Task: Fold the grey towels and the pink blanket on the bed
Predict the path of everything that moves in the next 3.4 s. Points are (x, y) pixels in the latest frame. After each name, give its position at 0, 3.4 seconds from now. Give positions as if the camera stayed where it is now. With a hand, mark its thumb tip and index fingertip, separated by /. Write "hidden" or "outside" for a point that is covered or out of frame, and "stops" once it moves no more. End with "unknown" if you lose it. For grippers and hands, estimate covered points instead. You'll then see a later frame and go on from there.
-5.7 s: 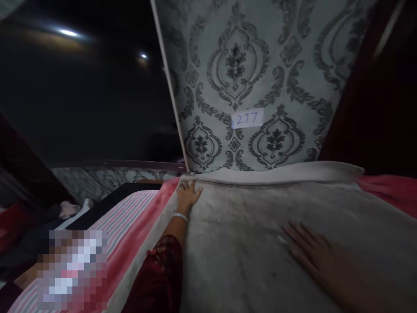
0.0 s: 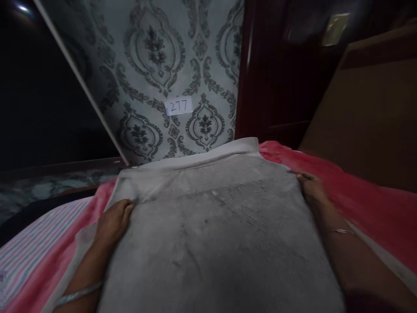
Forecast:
grey towel: (212, 226) (211, 237)

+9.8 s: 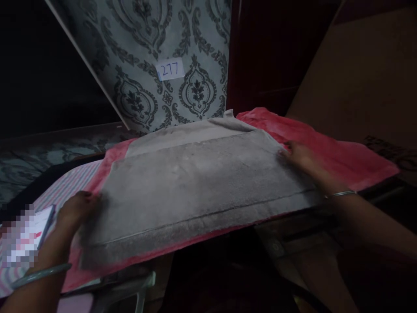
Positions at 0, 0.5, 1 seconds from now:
left hand: (102, 192)/(97, 197) (173, 182)/(174, 172) (187, 177)/(187, 164)
right hand: (277, 153)/(280, 147) (231, 169)/(224, 163) (207, 172)/(201, 164)

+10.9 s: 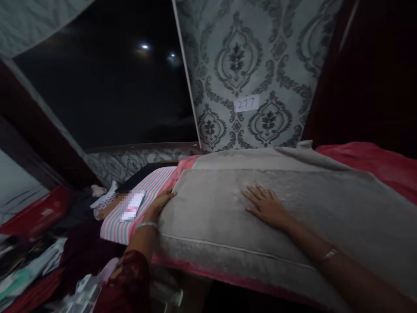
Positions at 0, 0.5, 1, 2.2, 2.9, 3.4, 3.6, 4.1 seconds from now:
grey towel: hidden (272, 215) (276, 214) (234, 202) (233, 199) (236, 203) (246, 206) (268, 213)
right hand: (245, 207)/(241, 192) (240, 223)/(236, 202) (226, 214)/(220, 198) (199, 229)/(187, 217) (184, 201)/(181, 192) (186, 220)/(180, 212) (213, 227)/(206, 211) (249, 227)/(242, 210)

